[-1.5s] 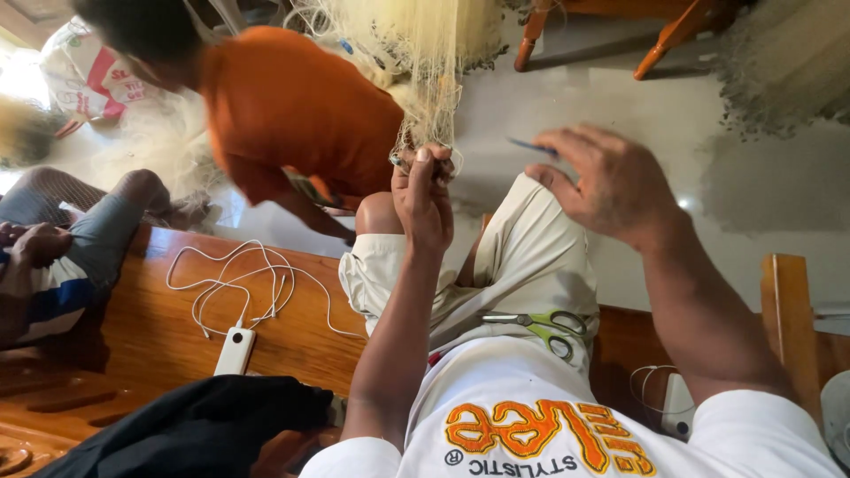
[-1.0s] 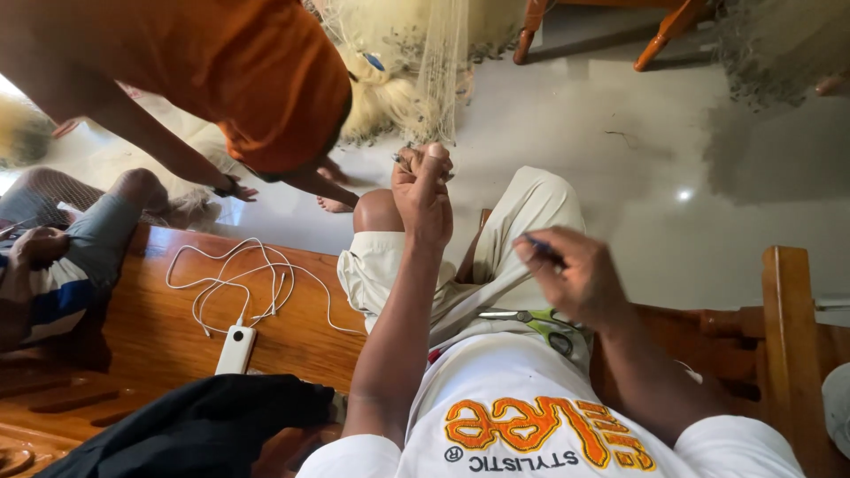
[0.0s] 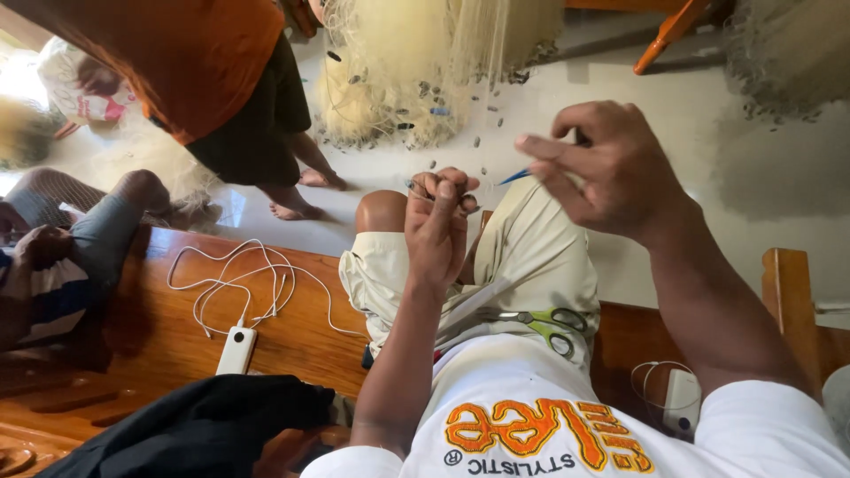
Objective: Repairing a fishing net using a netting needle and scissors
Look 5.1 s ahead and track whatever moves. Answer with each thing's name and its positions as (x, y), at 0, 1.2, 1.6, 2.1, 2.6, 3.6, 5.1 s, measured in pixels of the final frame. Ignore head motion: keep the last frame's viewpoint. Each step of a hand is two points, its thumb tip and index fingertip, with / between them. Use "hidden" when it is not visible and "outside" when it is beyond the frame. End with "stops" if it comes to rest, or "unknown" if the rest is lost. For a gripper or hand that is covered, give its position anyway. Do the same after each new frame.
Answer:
blue netting needle: (529, 170) (468, 193) (465, 423) (478, 264) (486, 154) (534, 129) (500, 267)
left hand: (445, 184)/(438, 192) (460, 170)/(453, 175) (467, 184)/(440, 186) (438, 167)/(451, 174) (439, 166)/(452, 177) (478, 175)/(451, 184) (468, 184)/(445, 198)
right hand: (535, 162)/(520, 141) (463, 203)/(459, 194) (461, 430)/(444, 419) (531, 254)/(497, 253) (496, 142)/(499, 149) (520, 143)/(504, 129) (474, 273)/(464, 272)

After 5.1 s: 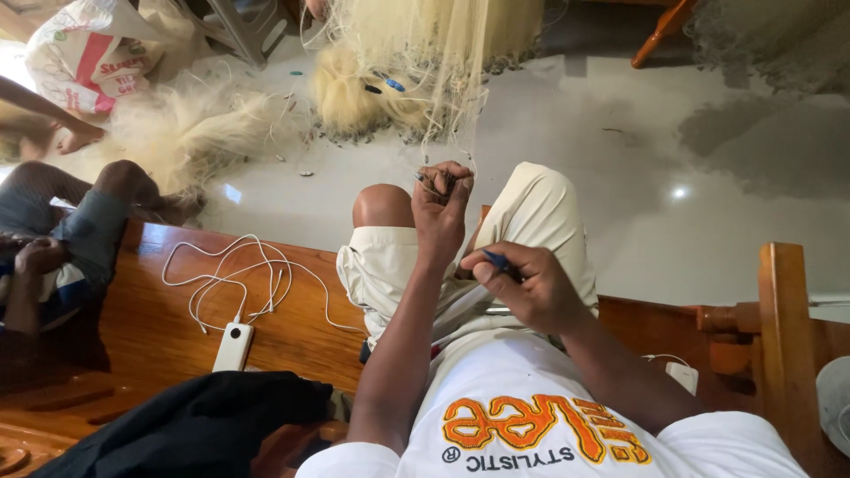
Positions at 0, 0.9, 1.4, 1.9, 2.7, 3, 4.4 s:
blue netting needle: (499, 262) (554, 247) (631, 252) (616, 251) (501, 164) (495, 173) (532, 132)
pale nylon fishing net with sinkers: (457, 56) (444, 46) (499, 37) (492, 34) (470, 40) (460, 44) (463, 44)
left hand: (466, 178)/(443, 193) (452, 169)/(425, 183) (507, 162)/(481, 179) (496, 168)/(466, 177) (437, 163)/(441, 182) (440, 177)/(457, 189) (462, 140)/(470, 147)
right hand: (473, 268)/(463, 267) (524, 245)/(510, 241) (598, 248)/(578, 244) (580, 244)/(566, 241) (498, 162)/(499, 154) (488, 170)/(493, 167) (515, 123)/(517, 116)

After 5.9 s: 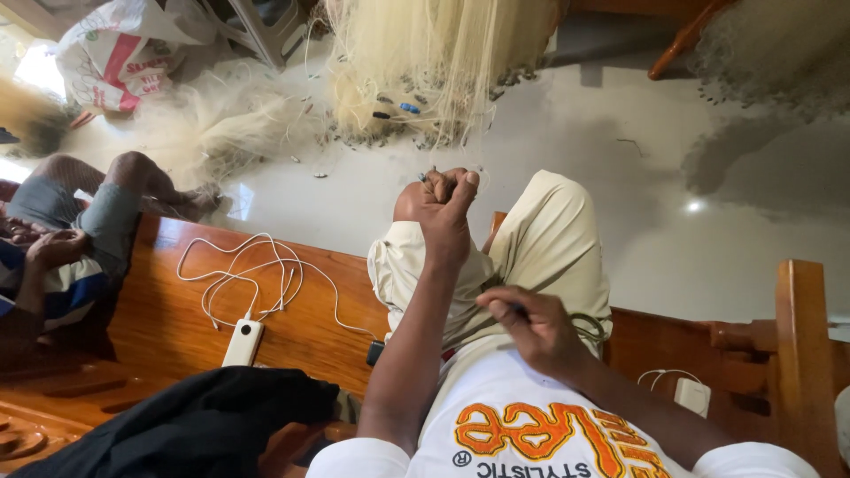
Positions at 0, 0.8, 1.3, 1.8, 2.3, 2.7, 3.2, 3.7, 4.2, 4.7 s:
blue netting needle: (518, 312) (540, 139) (498, 165) (530, 153) (505, 192) (491, 190) (502, 155) (584, 129) (551, 268) (568, 300)
pale nylon fishing net with sinkers: (462, 58) (473, 54) (473, 51) (472, 55) (469, 60) (472, 57) (485, 50) (479, 54) (479, 69) (480, 79)
left hand: (479, 175)/(446, 205) (451, 161)/(448, 191) (458, 153)/(465, 176) (455, 157)/(458, 185) (452, 174)/(460, 198) (463, 166)/(476, 194) (488, 148)/(490, 170) (472, 143)/(480, 161) (470, 158)/(468, 175) (505, 174)/(482, 208)
right hand: (494, 305)/(477, 302) (559, 138)/(536, 135) (506, 159)/(501, 157) (544, 151)/(535, 151) (503, 190)/(502, 183) (508, 186)/(506, 183) (496, 157)/(494, 138) (589, 146)/(596, 129) (529, 270)/(525, 260) (539, 287)/(526, 282)

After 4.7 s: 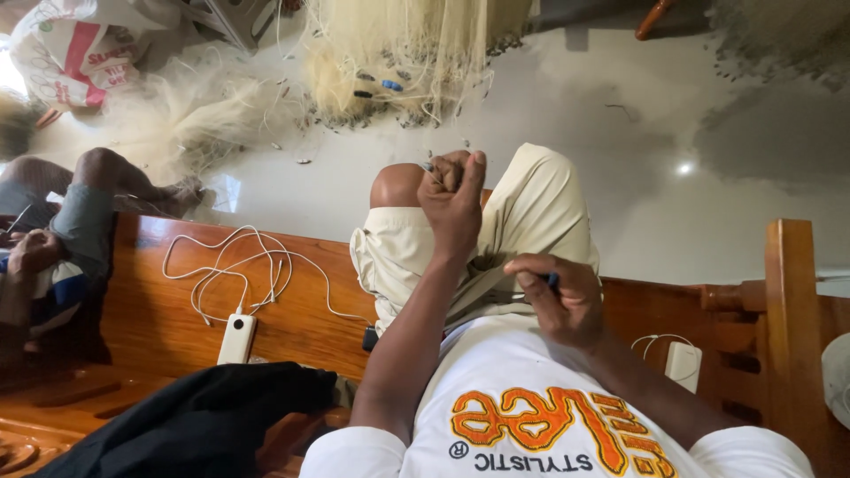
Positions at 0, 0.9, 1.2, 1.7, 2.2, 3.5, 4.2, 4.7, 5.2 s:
blue netting needle: (551, 281) (475, 192) (465, 169) (439, 145) (405, 161) (463, 207) (453, 182) (461, 174) (517, 182)
green-handled scissors: (530, 314) (530, 314) (530, 314) (542, 299) (553, 300) (536, 189) (560, 196) (538, 300) (540, 309)
pale nylon fishing net with sinkers: (446, 50) (448, 33) (458, 24) (436, 21) (424, 22) (436, 20) (442, 19) (444, 12) (463, 0)
left hand: (481, 152)/(459, 190) (492, 212)/(479, 189) (438, 134)/(463, 146) (408, 113)/(437, 111) (376, 131)/(401, 145) (436, 179)/(466, 171) (427, 146)/(450, 164) (434, 134)/(459, 138) (496, 153)/(501, 127)
right hand: (521, 269)/(507, 265) (493, 191)/(500, 151) (532, 203)/(559, 166) (567, 322)/(563, 301) (578, 321)/(568, 286) (554, 211)/(553, 169) (566, 230)/(573, 181) (559, 306)/(552, 302) (515, 190)/(515, 163)

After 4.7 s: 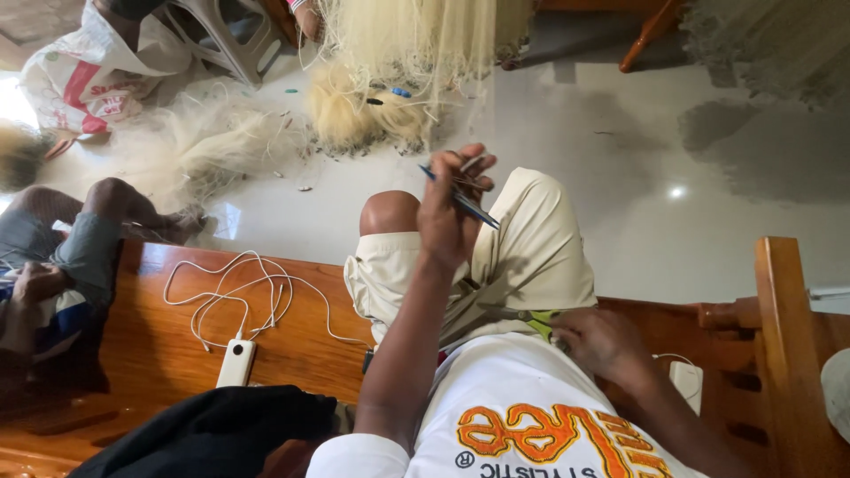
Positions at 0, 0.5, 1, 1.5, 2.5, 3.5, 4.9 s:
blue netting needle: (461, 198) (514, 205) (571, 207) (582, 181) (669, 196) (547, 235) (545, 274)
pale nylon fishing net with sinkers: (444, 53) (460, 43) (450, 38) (460, 30) (476, 46) (462, 57) (459, 60)
left hand: (435, 162)/(458, 165) (494, 179)/(498, 155) (497, 180)/(483, 148) (500, 172)/(516, 126) (409, 175)/(409, 164) (506, 208)/(520, 195) (440, 206)/(445, 198)
right hand: (559, 326)/(552, 322) (513, 212)/(512, 187) (575, 199)/(574, 184) (627, 151)/(595, 129) (706, 160)/(677, 155) (550, 205)/(531, 199) (522, 269)/(525, 268)

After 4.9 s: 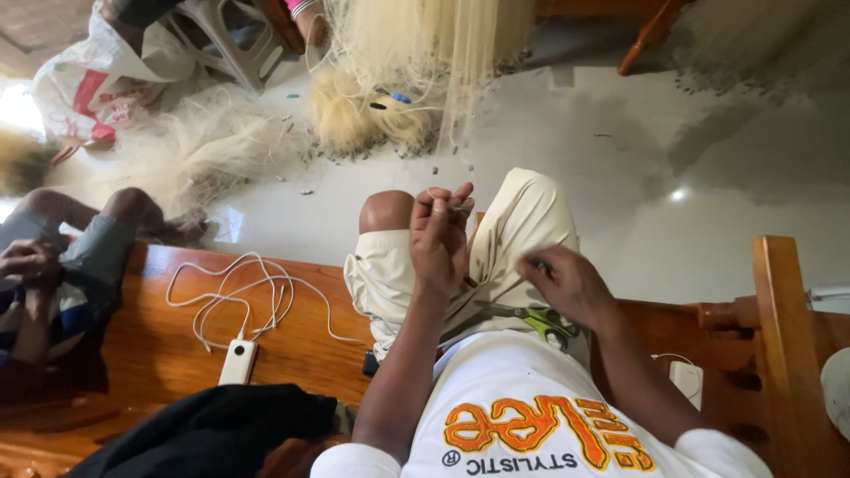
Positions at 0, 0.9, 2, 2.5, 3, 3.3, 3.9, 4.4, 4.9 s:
blue netting needle: (542, 268) (583, 297) (582, 290) (579, 289) (581, 286) (580, 285) (591, 293) (595, 295) (588, 290)
green-handled scissors: (537, 320) (564, 301) (532, 284) (529, 285) (527, 280) (525, 280) (537, 268) (542, 262) (538, 258)
pale nylon fishing net with sinkers: (454, 58) (447, 70) (443, 71) (448, 71) (447, 71) (447, 70) (441, 67) (439, 67) (445, 67)
left hand: (437, 201)/(442, 194) (445, 227)/(440, 214) (444, 233)/(441, 217) (444, 232)/(441, 217) (446, 232)/(442, 218) (447, 234)/(444, 217) (442, 221)/(437, 208) (449, 219)/(442, 205) (456, 221)/(451, 206)
right hand: (519, 263)/(522, 263) (578, 313)/(555, 282) (557, 317)/(524, 287) (547, 310)/(514, 280) (555, 313)/(523, 284) (545, 309)/(517, 279) (548, 309)/(534, 256) (572, 299)/(546, 246) (565, 291)/(544, 240)

